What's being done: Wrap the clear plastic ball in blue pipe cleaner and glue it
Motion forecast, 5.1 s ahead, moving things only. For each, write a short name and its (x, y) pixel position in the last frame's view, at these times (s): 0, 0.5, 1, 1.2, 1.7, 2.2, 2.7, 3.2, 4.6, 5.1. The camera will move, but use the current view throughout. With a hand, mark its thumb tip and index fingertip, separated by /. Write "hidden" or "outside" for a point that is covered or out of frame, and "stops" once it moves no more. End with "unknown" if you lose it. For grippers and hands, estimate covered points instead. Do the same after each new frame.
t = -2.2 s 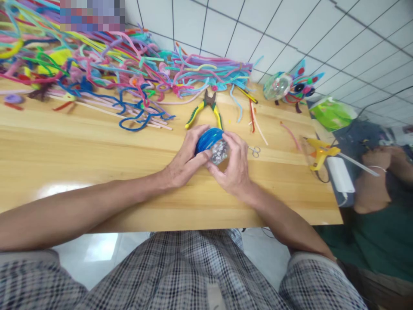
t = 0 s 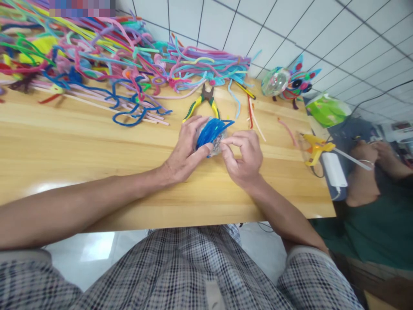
small metal scissors: hidden hidden (251, 146) (249, 148) (247, 136) (233, 135) (233, 135) stops
left hand: (211, 148)/(210, 120) (209, 141)/(207, 117) (213, 148)/(213, 121) (212, 146)/(210, 119) (210, 145)/(208, 117) (210, 146)/(206, 115) (211, 146)/(208, 115) (210, 146)/(210, 115) (209, 146)/(209, 115) (214, 156)/(210, 114)
right hand: (223, 143)/(219, 141) (231, 140)/(227, 132) (253, 149)/(254, 145) (250, 149)/(251, 151) (245, 141)/(241, 135) (231, 138)/(223, 133) stops

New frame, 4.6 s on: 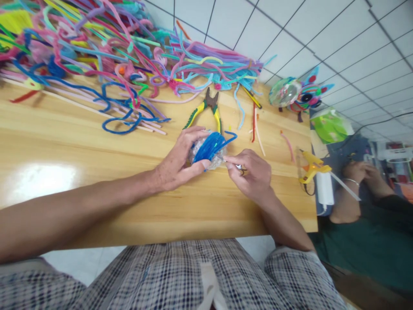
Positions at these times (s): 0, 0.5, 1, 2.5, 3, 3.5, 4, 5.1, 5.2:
left hand: (207, 166)/(211, 135) (211, 174)/(211, 133) (212, 175)/(212, 133) (207, 168)/(212, 135) stops

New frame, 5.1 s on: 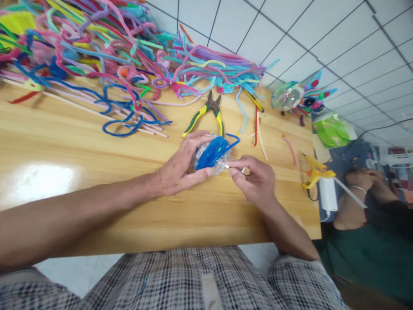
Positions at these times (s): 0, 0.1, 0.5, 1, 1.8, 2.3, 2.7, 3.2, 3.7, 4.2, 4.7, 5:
small metal scissors: (232, 168) (232, 167) (233, 164) (228, 168) (230, 166) (233, 164) (233, 162) (238, 158) (248, 153) hidden hidden hidden
right hand: (230, 168)/(223, 167) (229, 167)/(224, 167) (230, 165)/(227, 163) (230, 170)/(222, 170) (232, 167)/(229, 168) (231, 166)/(227, 165) (230, 164)/(224, 163) (236, 158)/(229, 155) (248, 154)/(242, 152) (229, 167)/(225, 157) (223, 167)/(222, 154) (221, 170)/(224, 153)

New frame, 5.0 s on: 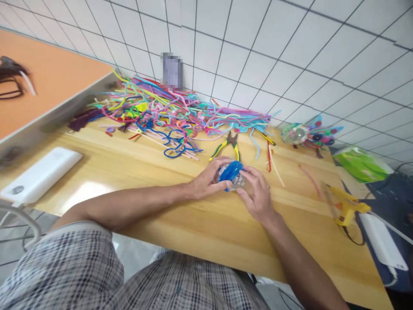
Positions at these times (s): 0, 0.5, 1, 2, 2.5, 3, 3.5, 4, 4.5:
left hand: (229, 186)/(233, 162) (230, 186)/(233, 163) (227, 186)/(232, 163) (233, 187)/(235, 161) (233, 180)/(235, 158) (233, 178)/(235, 156) (231, 181)/(236, 160) (231, 179)/(233, 162) (231, 171)/(233, 159)
right hand: (238, 187)/(240, 171) (233, 188)/(239, 170) (231, 189)/(238, 171) (233, 189)/(243, 169) (234, 184)/(244, 164) (234, 183)/(245, 161) (232, 187)/(246, 163) (232, 187)/(242, 166) (231, 188)/(235, 167)

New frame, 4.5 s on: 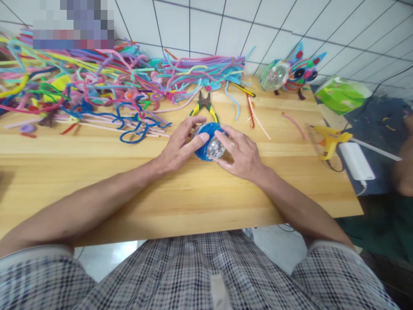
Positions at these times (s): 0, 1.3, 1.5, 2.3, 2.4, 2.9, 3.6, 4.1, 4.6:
small metal scissors: hidden (249, 145) (247, 142) (224, 157) stops
right hand: (215, 157)/(212, 132) (248, 147)/(251, 148) (240, 145)/(244, 145) (220, 158)/(221, 159) stops

